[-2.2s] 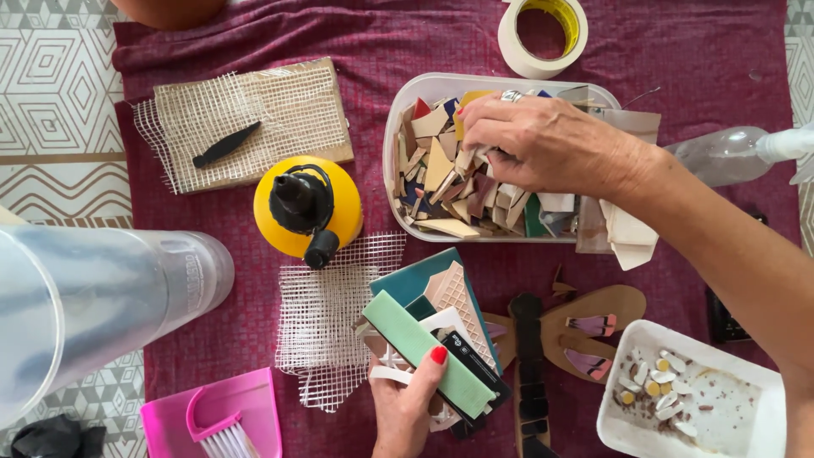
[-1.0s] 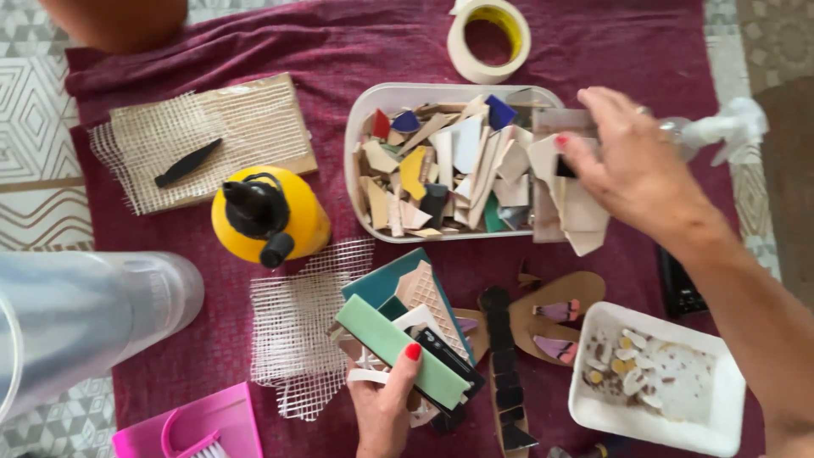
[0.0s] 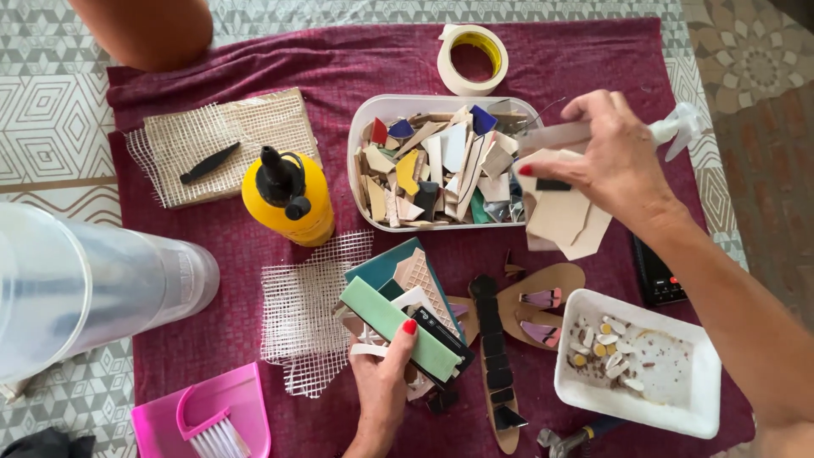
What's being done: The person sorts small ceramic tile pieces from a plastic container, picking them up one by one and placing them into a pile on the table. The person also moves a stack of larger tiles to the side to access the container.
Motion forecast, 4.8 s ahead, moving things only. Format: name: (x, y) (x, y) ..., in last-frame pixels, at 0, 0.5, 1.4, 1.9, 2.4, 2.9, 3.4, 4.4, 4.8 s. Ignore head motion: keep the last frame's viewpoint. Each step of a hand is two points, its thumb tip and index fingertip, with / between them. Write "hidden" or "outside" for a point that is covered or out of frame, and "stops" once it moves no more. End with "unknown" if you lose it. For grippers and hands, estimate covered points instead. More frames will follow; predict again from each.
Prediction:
stack of green, teal and patterned tiles: (403, 318) (404, 319) (409, 319) (408, 320) (408, 320) (403, 314) (406, 315) (408, 314) (418, 326)
stack of large beige tiles: (562, 193) (447, 48) (373, 76) stops
left hand: (412, 324)/(400, 314) (412, 324)/(401, 319) (415, 329)/(404, 317) (414, 327)/(400, 314) (413, 325)/(396, 312) (411, 322)/(397, 317) (414, 323)/(400, 317) (414, 324)/(406, 316) (420, 329)/(417, 334)
right hand: (526, 167)/(571, 114) outside (495, 96)/(496, 106) (603, 120)/(604, 136) (550, 49)/(520, 48) (435, 74)/(441, 67) (508, 156)/(510, 114) (526, 144)/(508, 151) (491, 156)/(512, 120)

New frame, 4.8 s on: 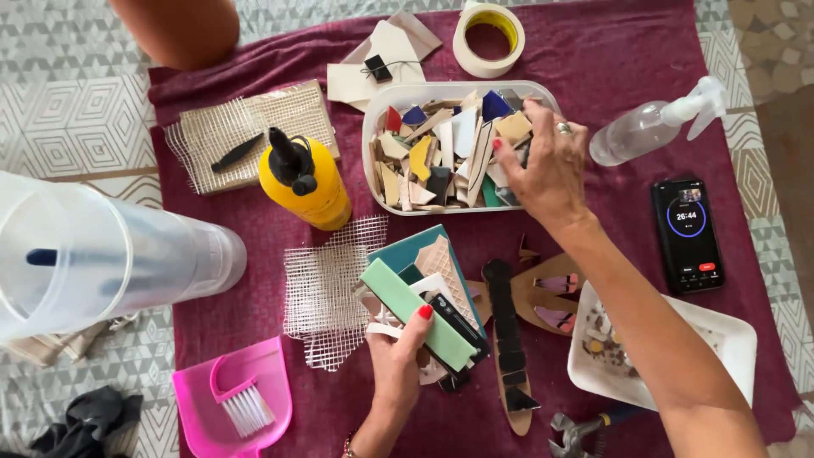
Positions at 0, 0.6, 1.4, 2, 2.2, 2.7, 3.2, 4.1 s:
stack of green, teal and patterned tiles: (422, 305) (427, 31) (347, 34) (369, 42) stops
plastic container of tile pieces: (463, 149) (459, 143) (460, 143) (447, 142) (448, 142) (442, 142) (440, 148) (438, 159)
left hand: (428, 310)/(426, 316) (435, 25)/(424, 41) (357, 39)/(318, 68) (431, 40)/(433, 32) (525, 132)/(536, 116) (504, 182)/(510, 159) (459, 169)/(461, 168) (473, 167)/(465, 165)
right hand: (502, 141)/(522, 104) (508, 139)/(517, 104) (429, 197)/(393, 176) (554, 172)/(552, 116) (553, 176)/(581, 101) (547, 164)/(544, 116) (500, 154)/(512, 132) (509, 217)/(509, 202)

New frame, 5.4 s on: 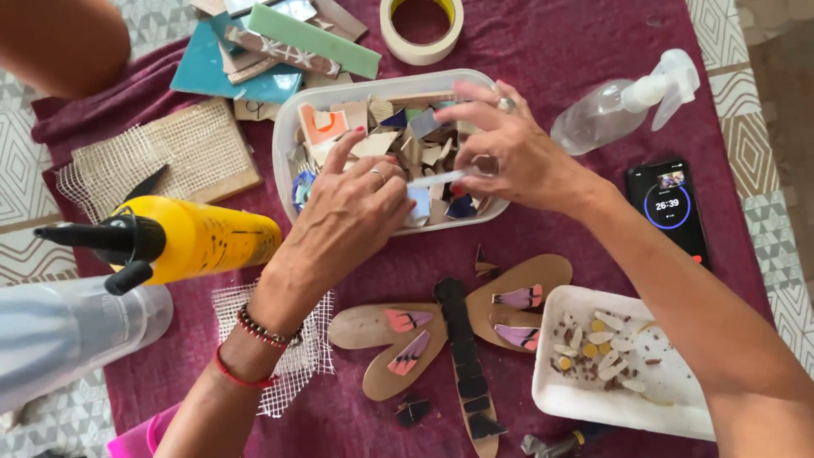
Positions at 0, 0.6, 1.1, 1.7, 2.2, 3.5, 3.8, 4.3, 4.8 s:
long dark green tile: hidden hidden hidden hidden hidden (475, 116) (500, 62) (511, 76) (509, 67)
small black tile with pale edge: hidden (438, 222) (441, 359) (476, 421) (482, 425) stops
small white plastic tube: (439, 179) (472, 141) (412, 181) stops
left hand: (412, 194)/(394, 205) (416, 246)/(421, 234) (409, 387)/(422, 377) (464, 443)/(462, 434) (437, 420)/(435, 408) (402, 175)/(404, 204) (427, 160)/(430, 155) (406, 144)/(413, 136) (392, 145)/(410, 132)
right hand: (457, 183)/(470, 175) (455, 172)/(455, 167) (470, 349)/(441, 336) (510, 455)/(502, 456) (543, 422)/(535, 423) (488, 129)/(478, 81) (533, 90)/(513, 45) (502, 92)/(508, 67) (491, 96)/(504, 66)

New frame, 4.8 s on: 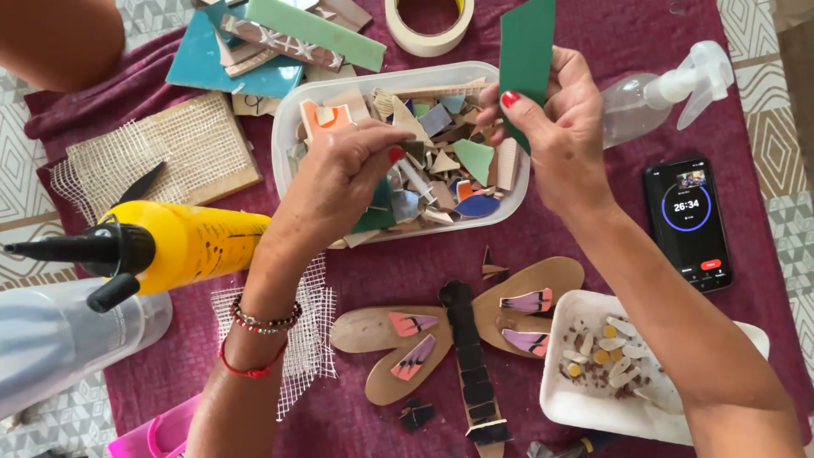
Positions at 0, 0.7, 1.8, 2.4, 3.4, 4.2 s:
long dark green tile: (527, 64) (556, 58) (552, 64) (556, 63) (565, 63) (576, 60)
left hand: (399, 148)/(419, 134) (431, 189)/(429, 204) (474, 189)/(477, 191) (424, 206)/(420, 215) (482, 139)/(486, 138) (488, 133)/(484, 137)
right hand: (506, 95)/(521, 62) (537, 81)/(554, 49) (536, 81)/(555, 45) (539, 82)/(558, 44) (544, 83)/(575, 46) (554, 85)/(586, 46)

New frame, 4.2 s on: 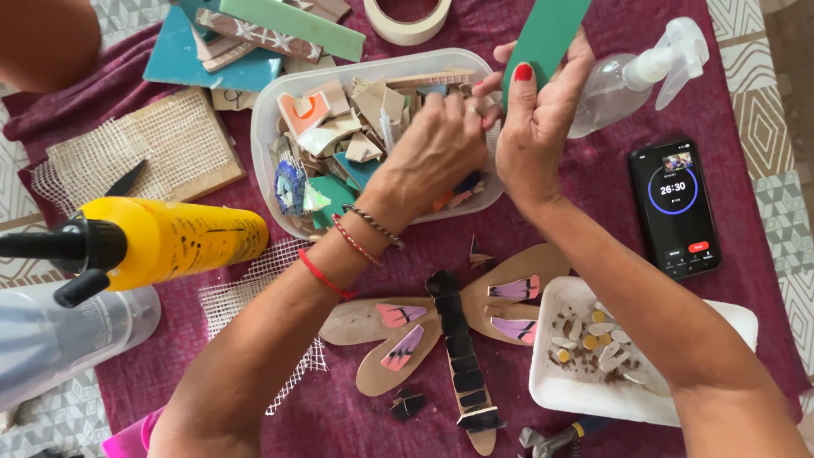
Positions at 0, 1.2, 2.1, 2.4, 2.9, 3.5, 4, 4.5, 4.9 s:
long dark green tile: (547, 38) (582, 36) (550, 48) (554, 42) (547, 46) (543, 67) (541, 61) (520, 74) (526, 56)
maroon rectangular tile: hidden (471, 151) (411, 141) (390, 168) (353, 267) (314, 372) (295, 343) (318, 333) (336, 325)
pink triangular tile: hidden (432, 191) (432, 191) (432, 191) (467, 184) (369, 343) (361, 332) stops
left hand: (467, 119)/(463, 122) (417, 121)/(436, 110) (399, 106)/(394, 86) (363, 128)/(375, 134) (454, 158)/(446, 158) (380, 308)/(364, 314) (354, 311)/(330, 296) (432, 205)/(448, 197) (448, 134)/(458, 135)
right hand: (526, 65)/(556, 24) (529, 77)/(579, 31) (520, 83)/(557, 25) (520, 82)/(566, 26) (512, 81)/(554, 29) (519, 67)/(588, 31) (521, 70)/(588, 29) (510, 77)/(519, 52) (513, 69)/(534, 29)

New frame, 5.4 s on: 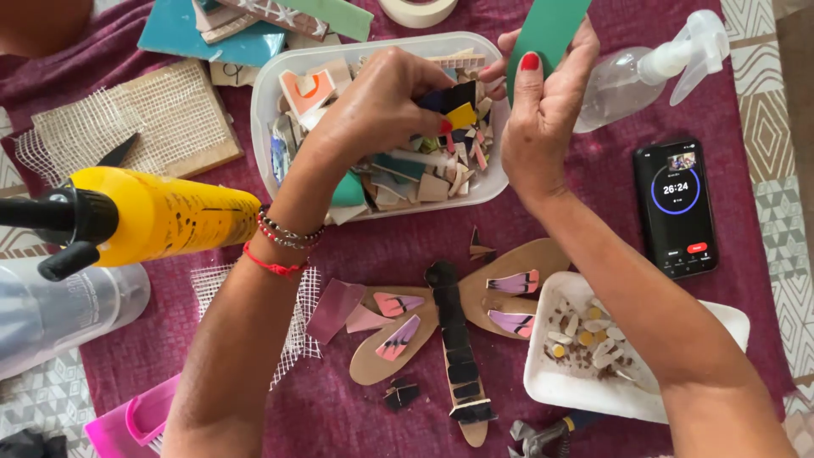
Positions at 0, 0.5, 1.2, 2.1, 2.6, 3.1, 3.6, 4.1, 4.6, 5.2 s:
long dark green tile: (549, 36) (548, 24) (517, 70) (522, 63) (525, 59) (543, 27) (543, 29) (550, 22) stops
black square tile: (448, 99) (454, 83) (470, 252) (476, 426) (476, 426) (476, 426) (476, 426) (476, 426) (476, 426) hidden
left hand: (437, 130)/(462, 114) (438, 86)/(453, 78) (443, 281)/(446, 276) (423, 421)/(402, 431) (415, 182)/(461, 184) (420, 155)/(409, 186) (478, 148)/(467, 160) (451, 113)/(437, 152) (446, 139)/(471, 109) (440, 188)/(409, 211)
right hand: (531, 56)/(554, 13) (526, 57)/(555, 10) (514, 65)/(520, 58) unknown

